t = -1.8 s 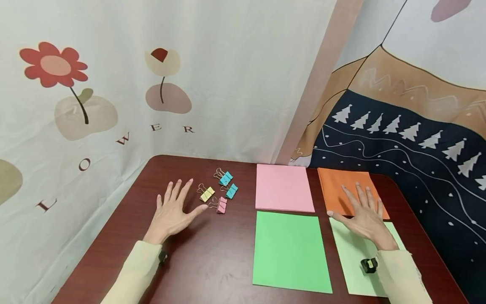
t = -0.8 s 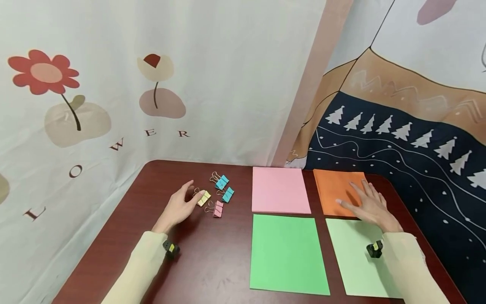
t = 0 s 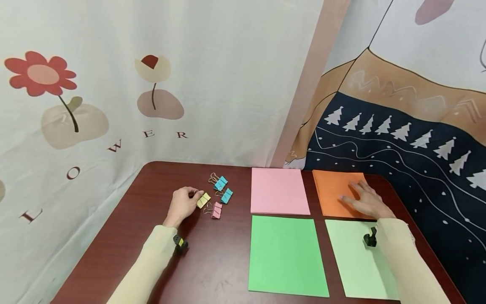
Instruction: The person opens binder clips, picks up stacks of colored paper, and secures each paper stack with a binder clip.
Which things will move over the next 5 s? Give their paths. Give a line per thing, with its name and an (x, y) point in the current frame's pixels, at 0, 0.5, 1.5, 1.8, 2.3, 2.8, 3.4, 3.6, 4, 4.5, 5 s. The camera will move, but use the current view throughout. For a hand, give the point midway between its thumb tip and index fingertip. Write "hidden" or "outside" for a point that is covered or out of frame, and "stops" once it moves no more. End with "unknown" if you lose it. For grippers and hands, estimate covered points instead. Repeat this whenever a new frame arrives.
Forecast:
yellow binder clip: (203, 200) (206, 200) (207, 199) (208, 199) (207, 200) (206, 200) (205, 195) (205, 193) (207, 189) (213, 187) (217, 187)
left hand: (193, 193) (196, 193) (194, 191) (195, 195) (195, 194) (193, 194) (191, 190) (192, 187) (193, 184) (198, 181) (203, 182)
right hand: (340, 191) (341, 191) (355, 190) (358, 192) (357, 194) (356, 194) (361, 194) (361, 190) (364, 185) (366, 182) (357, 180)

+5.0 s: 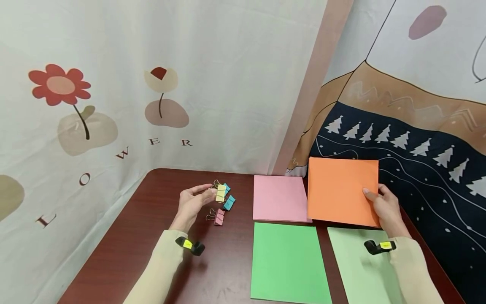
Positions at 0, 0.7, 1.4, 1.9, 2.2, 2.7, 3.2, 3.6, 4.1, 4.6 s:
yellow binder clip: (220, 193) (236, 193) (249, 193) (253, 195) (255, 196) (257, 197) (258, 198) (260, 198) (264, 199) (277, 198)
orange paper stack: (343, 192) (325, 194) (315, 194) (307, 196) (303, 197) (299, 199) (295, 202) (293, 201) (296, 202) (310, 200)
left hand: (206, 188) (222, 187) (235, 189) (239, 190) (241, 191) (242, 192) (243, 193) (246, 193) (249, 196) (263, 195)
right hand: (359, 187) (342, 189) (332, 189) (324, 192) (320, 193) (315, 194) (312, 196) (309, 196) (312, 196) (325, 194)

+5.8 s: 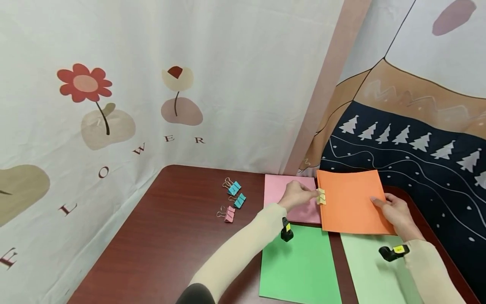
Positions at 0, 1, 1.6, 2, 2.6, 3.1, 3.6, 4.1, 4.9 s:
yellow binder clip: (321, 197) (331, 198) stops
left hand: (311, 195) (324, 196) (327, 199) (326, 199) (326, 195) (313, 183) (285, 180) (250, 182) (222, 200)
right hand: (370, 196) (379, 199) (381, 202) (383, 201) (381, 200) (380, 197) (379, 206) (380, 222) (380, 244)

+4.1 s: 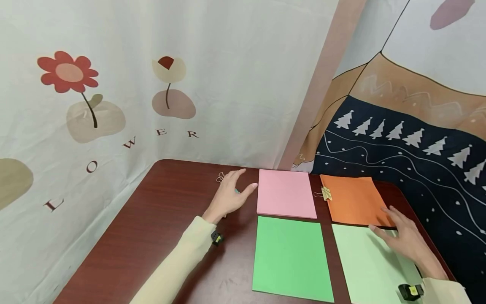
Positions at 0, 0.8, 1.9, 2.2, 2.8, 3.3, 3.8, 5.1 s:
pink binder clip: (223, 209) (223, 209) (223, 209) (224, 208) (225, 208) (223, 211) (223, 210) (234, 200)
pale green paper stack: (379, 263) (379, 263) (379, 263) (379, 263) (377, 264) (376, 264) (379, 259) (362, 228)
left hand: (244, 177) (215, 195) (213, 206) (213, 206) (213, 205) (212, 207) (211, 206) (222, 197)
right hand: (372, 217) (371, 238) (383, 243) (390, 258) (388, 257) (391, 259) (396, 246) (382, 215)

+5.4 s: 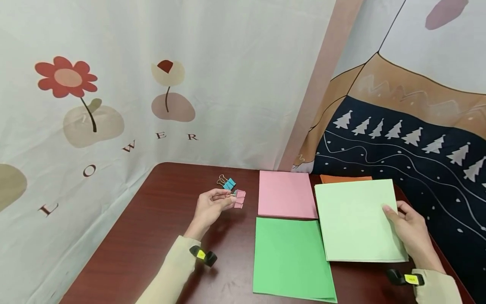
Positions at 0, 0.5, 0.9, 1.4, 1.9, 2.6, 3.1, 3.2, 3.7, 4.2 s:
pink binder clip: (239, 199) (248, 195) (256, 193) (265, 193) (270, 198) (274, 202) (275, 203) (274, 203) (278, 204) (291, 211)
pale green paper stack: (360, 221) (354, 211) (339, 206) (325, 205) (316, 207) (314, 207) (312, 208) (311, 208) (313, 209) (327, 215)
left hand: (226, 196) (236, 192) (244, 190) (252, 191) (257, 195) (260, 199) (262, 199) (262, 200) (266, 203) (278, 211)
right hand: (379, 208) (372, 199) (359, 194) (345, 193) (336, 194) (333, 195) (331, 195) (330, 195) (332, 196) (346, 200)

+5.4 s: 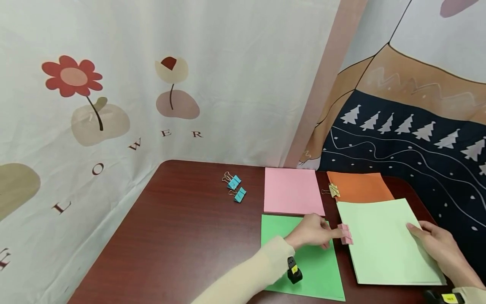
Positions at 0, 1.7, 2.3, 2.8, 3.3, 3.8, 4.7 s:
pink binder clip: (345, 234) (358, 255) (357, 255) (357, 255) (357, 255) (357, 255) hidden
pale green paper stack: (387, 241) (398, 262) stops
left hand: (332, 238) (347, 248) (305, 206) (272, 187) (238, 174) (220, 172) (224, 176)
right hand: (405, 223) (418, 241) (370, 202) (341, 193) (318, 189) (301, 185) (297, 188)

